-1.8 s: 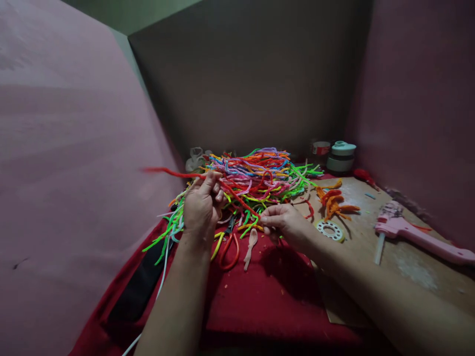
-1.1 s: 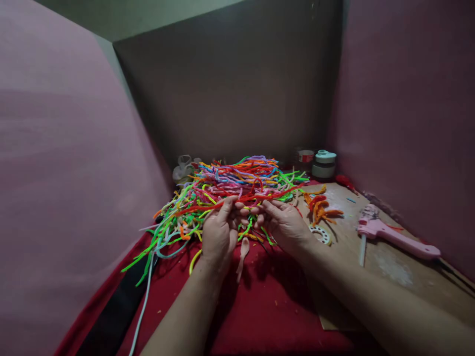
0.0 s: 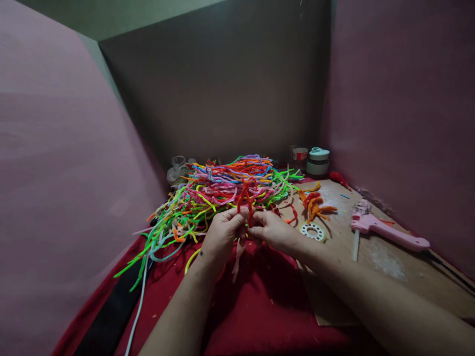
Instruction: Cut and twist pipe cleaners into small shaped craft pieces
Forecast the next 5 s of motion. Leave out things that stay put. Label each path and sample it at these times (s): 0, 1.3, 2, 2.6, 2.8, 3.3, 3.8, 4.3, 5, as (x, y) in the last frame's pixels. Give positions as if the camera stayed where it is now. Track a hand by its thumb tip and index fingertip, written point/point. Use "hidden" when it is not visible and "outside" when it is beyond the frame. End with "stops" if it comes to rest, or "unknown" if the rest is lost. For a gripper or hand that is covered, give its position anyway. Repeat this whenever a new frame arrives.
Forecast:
red pipe cleaner: (246, 201) (227, 212) (228, 211) (227, 216) (227, 216) (226, 211) (226, 201) stops
left hand: (251, 213)/(254, 217) (223, 199)/(227, 198) (223, 203)/(226, 197) (224, 203)/(223, 201) (222, 200)/(220, 204) (216, 197)/(221, 197) (243, 215)/(241, 223) (242, 211)/(237, 219) (241, 211)/(236, 217)
right hand: (248, 234)/(245, 234) (240, 239)/(247, 248) (240, 239)/(244, 248) (237, 240)/(242, 247) (238, 238)/(240, 246) (239, 235)/(243, 243) (247, 224)/(242, 235) (244, 224)/(242, 232) (241, 226)/(245, 231)

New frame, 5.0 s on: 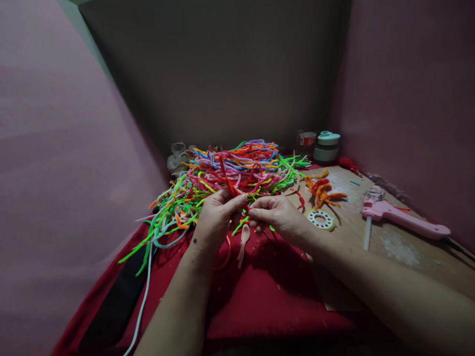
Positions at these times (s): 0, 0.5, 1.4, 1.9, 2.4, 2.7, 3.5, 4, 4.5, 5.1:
red pipe cleaner: (230, 186) (231, 187) (237, 189) (240, 188) (241, 189) (244, 188) (250, 198) (250, 193) (249, 222) (248, 187)
left hand: (246, 197)/(241, 203) (245, 194)/(239, 203) (252, 198)/(246, 205) (251, 197)/(244, 209) (253, 199)/(244, 211) (254, 203)/(248, 210) (246, 218)/(241, 226) (250, 209)/(242, 217) (250, 214)/(247, 213) (245, 201)/(241, 211)
right hand: (247, 212)/(251, 218) (249, 214)/(250, 220) (250, 212)/(252, 217) (251, 212)/(252, 217) (251, 213)/(256, 218) (253, 211)/(258, 216) (254, 219)/(254, 225) (257, 214)/(254, 220) (251, 217)/(252, 222) (249, 214)/(250, 221)

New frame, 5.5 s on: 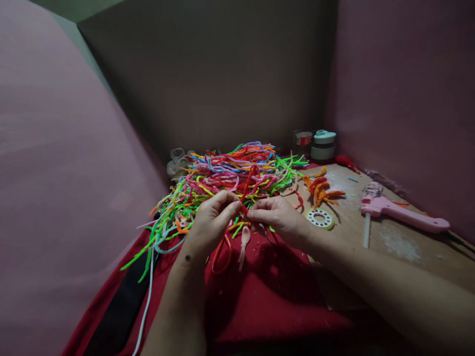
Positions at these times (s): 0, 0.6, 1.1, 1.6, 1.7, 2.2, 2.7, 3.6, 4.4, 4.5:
red pipe cleaner: (246, 191) (254, 201) (247, 204) (251, 213) (250, 212) (249, 210) (251, 210) (245, 221) (250, 215) (250, 213)
left hand: (241, 204)/(240, 209) (244, 209)/(244, 214) (243, 209)/(240, 218) (243, 208)/(240, 219) (242, 207)/(240, 218) (242, 205)/(237, 218) (242, 205)/(237, 218) (242, 210)/(241, 220) (248, 207)/(247, 214) (249, 207)/(249, 212)
right hand: (248, 217)/(254, 227) (250, 216)/(255, 225) (256, 206)/(249, 206) (251, 229)/(252, 231) (252, 230)/(251, 229) (252, 224)/(247, 219) (254, 228)/(252, 222) (251, 228)/(248, 236) (247, 225)/(249, 233) (246, 223)/(249, 231)

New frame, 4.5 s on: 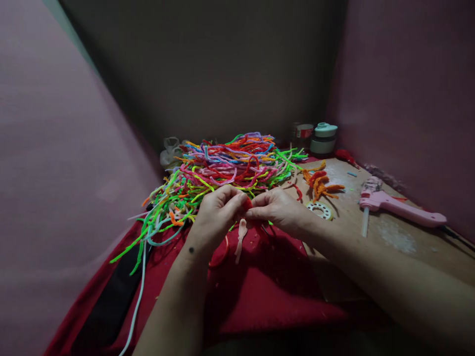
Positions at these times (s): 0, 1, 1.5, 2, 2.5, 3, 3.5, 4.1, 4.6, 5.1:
red pipe cleaner: (248, 205) (249, 214) (252, 219) (254, 225) (256, 188) (259, 187) (262, 189) (262, 194) (257, 186) (256, 189)
left hand: (248, 198)/(247, 204) (247, 196)/(249, 202) (248, 194)/(251, 201) (252, 198)/(248, 206) (262, 202)/(254, 203) (262, 207)/(255, 209) (266, 207)/(261, 206) (257, 203)/(261, 197) (256, 202)/(265, 201) (250, 199)/(251, 193)
right hand: (245, 216)/(247, 224) (245, 204)/(245, 220) (244, 211)/(248, 217) (245, 212)/(247, 219) (252, 195)/(255, 196) (255, 190)/(259, 194) (258, 187)/(263, 188) (259, 187)/(264, 187) (257, 195)/(261, 192) (252, 199)/(254, 194)

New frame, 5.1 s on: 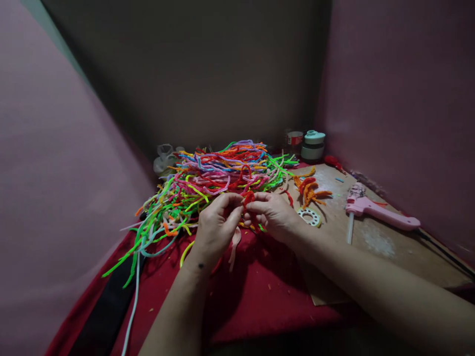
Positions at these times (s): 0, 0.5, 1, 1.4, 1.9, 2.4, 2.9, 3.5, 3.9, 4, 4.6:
left hand: (242, 209)/(243, 203) (240, 213)/(241, 210) (241, 213)/(242, 211) (240, 214)/(240, 211) (240, 208)/(243, 206) (241, 217)/(245, 220) (243, 218)/(245, 223) (244, 224)/(255, 219) (241, 207)/(233, 199) (243, 209)/(240, 210) (254, 212)/(244, 214)
right hand: (244, 209)/(246, 204) (244, 214)/(247, 209) (249, 215)/(246, 211) (244, 211)/(246, 209) (246, 203)/(247, 202) (246, 209)/(247, 208) (248, 213)/(249, 212) (248, 213)/(251, 213) (246, 203)/(248, 203) stops

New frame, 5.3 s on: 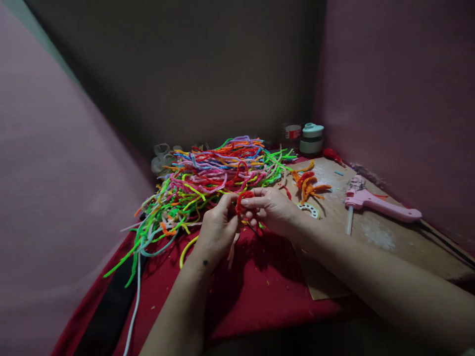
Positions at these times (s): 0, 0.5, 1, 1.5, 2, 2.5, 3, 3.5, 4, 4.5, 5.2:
red pipe cleaner: (242, 198) (243, 198) (241, 204) (239, 197) (236, 195) (232, 191) (229, 189) (226, 188) (222, 188) (225, 187) (234, 192)
left hand: (241, 218)/(245, 204) (246, 215)/(247, 210) (248, 222)/(243, 221) (235, 205)/(236, 208) (233, 206)/(232, 206) (230, 203)/(227, 204) (224, 200)/(221, 201) (221, 199)/(219, 201) (217, 198)/(215, 199) (223, 200)/(220, 201) (239, 206)/(236, 208)
right hand: (241, 204)/(242, 201) (242, 203)/(247, 201) (239, 202)/(246, 205) (239, 202)/(242, 205) (234, 218)/(235, 220) (235, 221)/(236, 216) (233, 221)/(242, 216) (234, 222)/(242, 215) (231, 216)/(239, 215) (232, 214)/(239, 217) (239, 203)/(243, 205)

